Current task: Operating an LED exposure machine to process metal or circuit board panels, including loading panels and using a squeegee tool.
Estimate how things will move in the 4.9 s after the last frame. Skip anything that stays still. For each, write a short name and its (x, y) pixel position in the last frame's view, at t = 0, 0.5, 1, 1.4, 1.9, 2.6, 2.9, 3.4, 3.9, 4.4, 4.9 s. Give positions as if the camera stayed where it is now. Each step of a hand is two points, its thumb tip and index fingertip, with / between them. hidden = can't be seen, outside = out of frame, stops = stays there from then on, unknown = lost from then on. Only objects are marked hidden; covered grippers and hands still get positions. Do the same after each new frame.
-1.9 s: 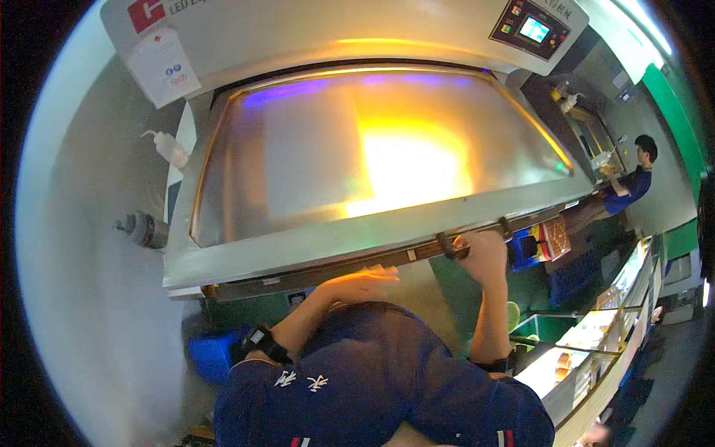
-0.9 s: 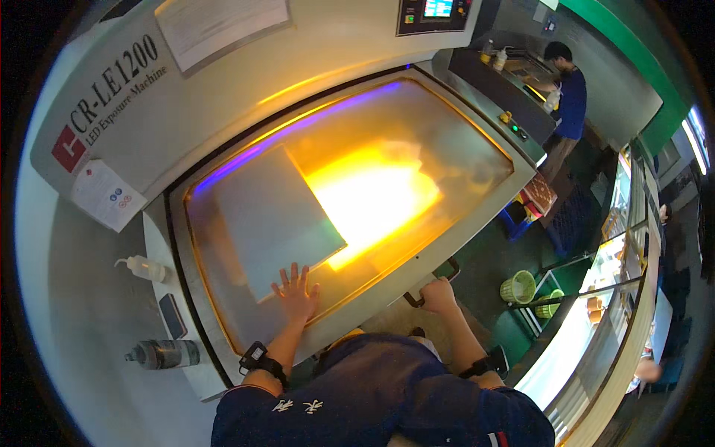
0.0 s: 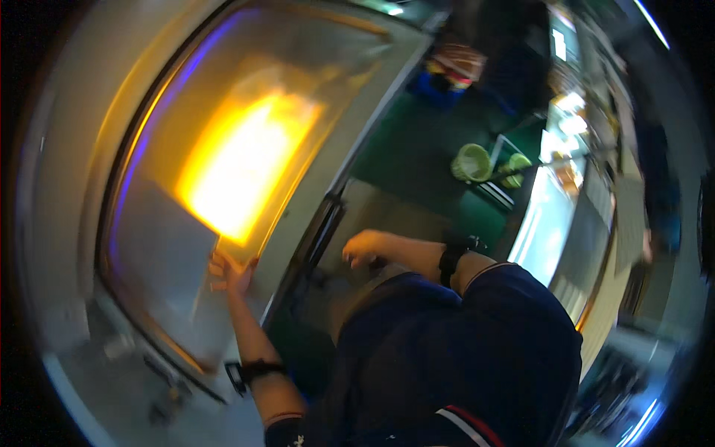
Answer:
yellow squeegee with blue edge: hidden hidden hidden (353, 263) (250, 278) (129, 204) (137, 204) (244, 283) (219, 243) (144, 168) (167, 147)
left hand: (258, 259)/(232, 246) (271, 257)/(219, 248) (270, 256)/(220, 246) (279, 256)/(251, 239) (245, 319)/(229, 302) (124, 240)/(119, 223) (130, 240)/(122, 221) (216, 308)/(206, 288) (214, 283)/(201, 260) (133, 206)/(130, 189) (150, 183)/(149, 167)
right hand: (354, 269)/(346, 260) (339, 180)/(341, 172) (357, 207)/(356, 199) (387, 234)/(367, 235) (273, 249)/(251, 253) (148, 172)/(131, 180) (149, 170)/(136, 178) (255, 236)/(232, 236) (246, 203)/(224, 212) (162, 135)/(146, 145) (190, 116)/(177, 118)

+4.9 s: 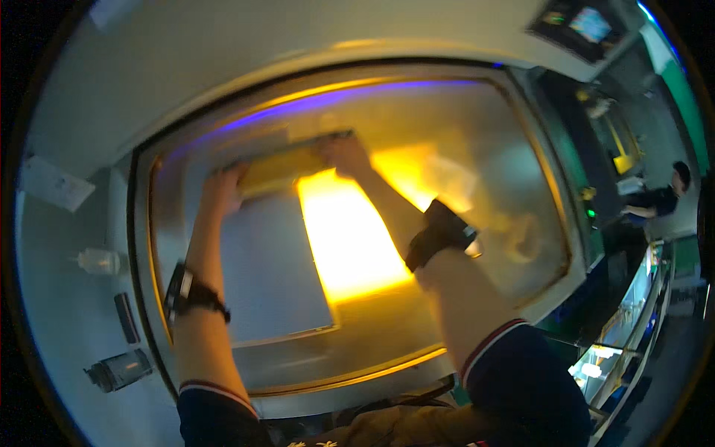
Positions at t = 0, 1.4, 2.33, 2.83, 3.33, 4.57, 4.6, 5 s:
yellow squeegee with blue edge: (284, 165) (422, 329) (356, 352) (232, 181) (307, 297) (384, 303) (384, 302) (391, 319)
lower exposure frame lid with black handle: hidden hidden hidden hidden hidden (296, 175) (296, 175) (295, 203)
left hand: (236, 187)/(246, 165) (378, 386)/(378, 348) (302, 399)/(309, 363) (202, 226)/(198, 212) (260, 326)/(268, 295) (362, 423)/(343, 411) (361, 423)/(343, 410) (318, 413)/(304, 397)
right hand: (334, 157)/(317, 145) (539, 213)/(557, 199) (472, 312)/(478, 292) (432, 375)/(427, 363) (434, 370)/(429, 372) (424, 291)/(408, 282) (422, 294)/(406, 284) (357, 306)/(348, 288)

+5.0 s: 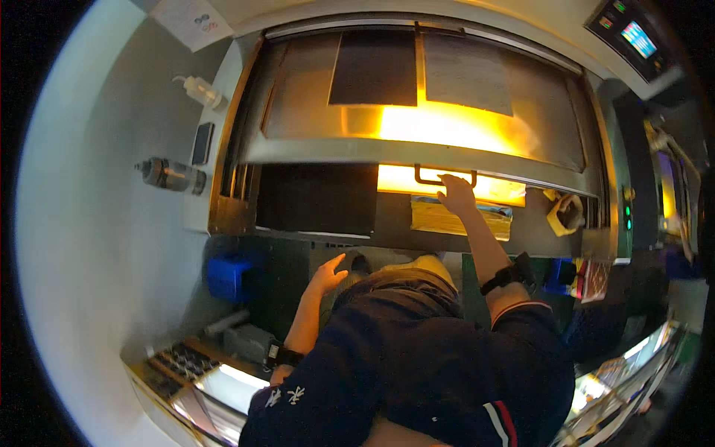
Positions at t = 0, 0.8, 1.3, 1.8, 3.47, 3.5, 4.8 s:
lower exposure frame lid with black handle: (422, 101) (431, 131) (396, 66) (430, 61) hidden hidden hidden
dark glossy panel: (374, 69) (374, 69) (374, 69) (374, 69) (421, 419) (406, 421) hidden
second dark glossy panel: (467, 74) hidden hidden hidden outside outside hidden
left hand: (346, 273)/(343, 254) (283, 220)/(313, 153) (159, 139)/(247, 61) (346, 109)/(347, 72) (418, 399)/(432, 395) (413, 403)/(429, 399) outside
right hand: (438, 191)/(438, 173) (490, 238)/(522, 227) (470, 168)/(508, 164) (492, 175)/(510, 177) outside outside outside

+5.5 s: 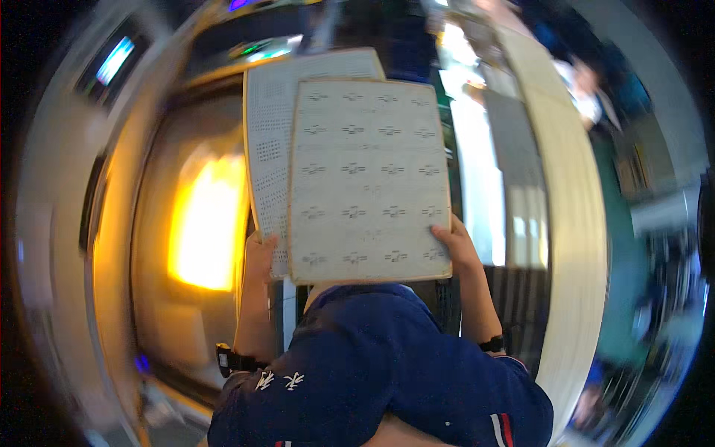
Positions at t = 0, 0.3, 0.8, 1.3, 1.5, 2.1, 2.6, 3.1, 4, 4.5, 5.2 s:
yellow squeegee with blue edge: hidden hidden hidden hidden hidden hidden hidden hidden (297, 175) (249, 313) (150, 296)
lower exposure frame lid with black handle: (112, 223) (112, 223) (112, 223) (110, 282) (133, 270) (208, 229) (222, 231) (211, 239) stops
panel with dense grid-pattern film: (279, 151) (209, 290) (194, 308) (191, 308) (187, 309) (176, 309) stops
panel with spaced motif-pattern film: (369, 181) (259, 204) (204, 220) (186, 227) stops
left hand: (282, 234)/(283, 226) (227, 330)/(226, 326) (238, 332)/(222, 333) (230, 328)/(214, 329) (242, 315)/(227, 312) (241, 280)/(218, 274) (245, 291)/(224, 294) (246, 282)/(226, 287) (233, 307)/(211, 300) (264, 354)/(243, 340) (156, 327)/(144, 313)
right hand: (434, 225)/(431, 214) (303, 186)/(302, 186) (239, 220)/(227, 208) (120, 161)/(100, 151) (170, 180)/(162, 171) (310, 241)/(308, 234) (310, 196)/(312, 193) (308, 206)/(306, 205) (342, 208)/(337, 194) (255, 276)/(238, 284) (154, 266)/(143, 273)

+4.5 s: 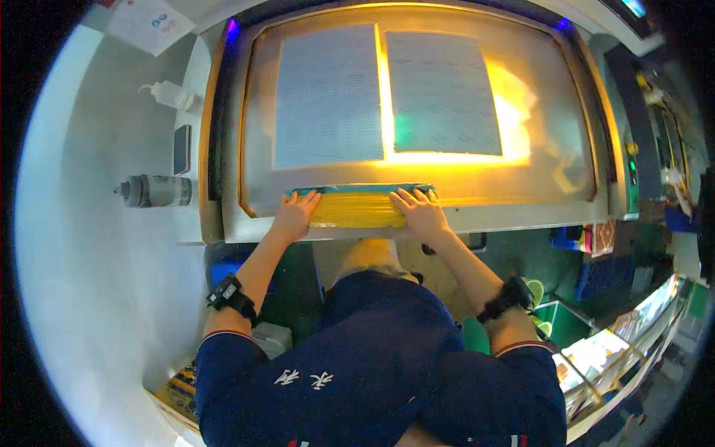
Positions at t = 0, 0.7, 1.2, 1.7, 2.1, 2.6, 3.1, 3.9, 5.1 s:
yellow squeegee with blue edge: (357, 208) (325, 32) (351, 209) (365, 20) (381, 177) (444, 209) (464, 44) (446, 190) (480, 181)
left hand: (308, 226)/(316, 195) (288, 51)/(300, 31) (297, 220)/(309, 189) (324, 34)/(336, 21) (325, 180)/(336, 156) (386, 231)/(402, 200) (421, 53)/(429, 35) (398, 186)/(412, 159) (428, 212)/(442, 182)
right hand: (408, 217)/(394, 194) (372, 37)/(356, 21) (398, 206)/(381, 180) (411, 33)/(397, 14) (425, 172)/(416, 163) (487, 212)/(483, 196) (505, 60)/(488, 43) (498, 182)/(484, 164) (600, 164)/(604, 158)

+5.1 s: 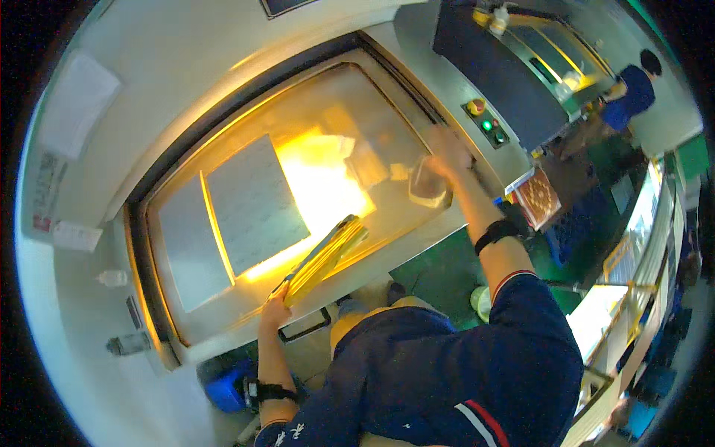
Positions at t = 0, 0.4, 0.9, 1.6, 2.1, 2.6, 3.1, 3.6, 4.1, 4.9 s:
yellow squeegee with blue edge: (321, 260) (363, 262) (354, 263) (245, 143) (309, 271) (303, 270) (339, 251) (308, 278) hidden hidden
upper exposure frame lid with black handle: hidden hidden hidden hidden hidden hidden hidden (207, 194) (246, 242) (137, 306)
left hand: (287, 307)/(288, 278) (338, 290)/(330, 263) (327, 298)/(325, 269) (249, 182)/(243, 174) (278, 292)/(282, 268) (297, 305)/(287, 284) (343, 375)/(342, 369) (312, 383)/(316, 382) (263, 384)/(266, 384) (206, 288)/(180, 297)
right hand: (429, 166)/(437, 153) (483, 152)/(503, 124) (476, 153)/(482, 133) (380, 325)/(378, 328) (356, 268)/(340, 245) (360, 242)/(333, 238) (385, 231)/(367, 221) (274, 254)/(263, 243) (311, 317)/(320, 305) (179, 326)/(171, 323)

